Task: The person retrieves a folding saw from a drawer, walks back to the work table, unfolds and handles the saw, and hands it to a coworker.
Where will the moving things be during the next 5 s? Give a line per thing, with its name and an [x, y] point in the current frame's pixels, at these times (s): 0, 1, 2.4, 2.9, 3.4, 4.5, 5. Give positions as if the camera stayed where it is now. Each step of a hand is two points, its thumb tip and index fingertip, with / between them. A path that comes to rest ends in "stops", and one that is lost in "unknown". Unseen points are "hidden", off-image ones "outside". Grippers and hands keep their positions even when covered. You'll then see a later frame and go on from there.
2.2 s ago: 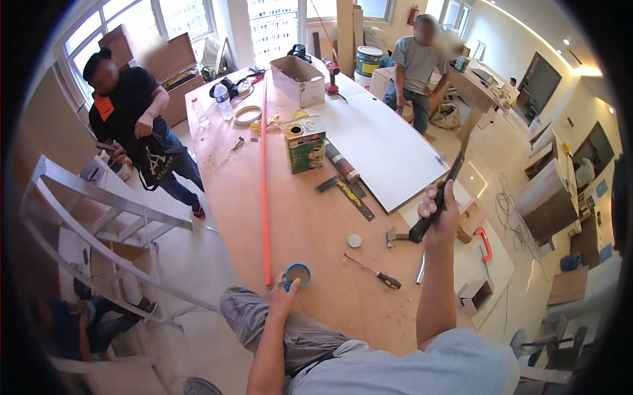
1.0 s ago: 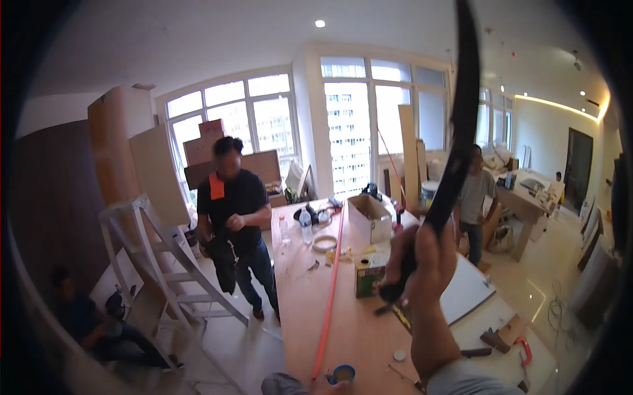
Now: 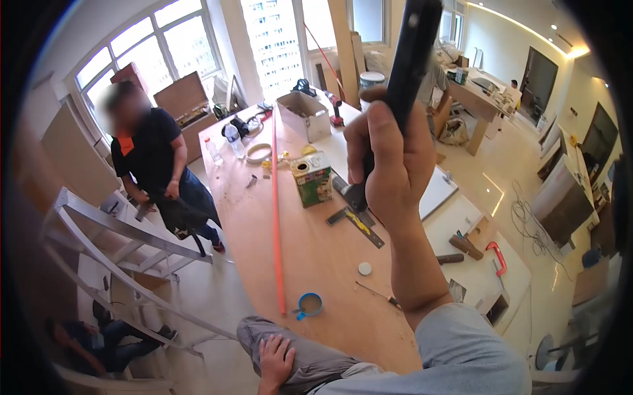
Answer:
black folding saw: [410, 64] [412, 150] [362, 268] [285, 326] [243, 372] [250, 379] [274, 346]
left hand: [295, 349]/[288, 339] [275, 345]/[273, 336] [275, 323]/[271, 321] [224, 348]/[233, 348] [217, 374]/[227, 376] [220, 368]/[226, 374] [268, 346]/[268, 342]
right hand: [377, 109]/[363, 104] [357, 200]/[350, 207] [347, 276]/[345, 281] [290, 348]/[291, 340] [266, 381]/[263, 367] [272, 379]/[257, 372] [277, 369]/[264, 364]

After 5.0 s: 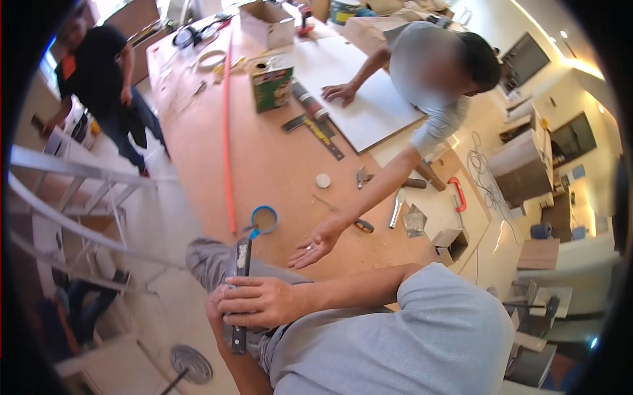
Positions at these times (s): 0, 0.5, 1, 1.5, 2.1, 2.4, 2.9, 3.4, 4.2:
black folding saw: [240, 286] [281, 270] [330, 190] [370, 118] [407, 47] stops
left hand: [232, 285]/[231, 279] [269, 260]/[271, 270] [283, 217]/[305, 224] [273, 258]/[281, 260] [252, 227]/[240, 221] [259, 220]/[251, 222] [254, 221]/[252, 223] [252, 216]/[251, 222] [253, 218]/[257, 226]
right hand: [248, 316]/[233, 313] [285, 302]/[268, 297] [324, 210]/[316, 198] [365, 167]/[369, 161] [307, 223]/[307, 219] [321, 214]/[321, 210] [369, 197]/[371, 191] [366, 203]/[369, 197] [369, 206]/[370, 198]

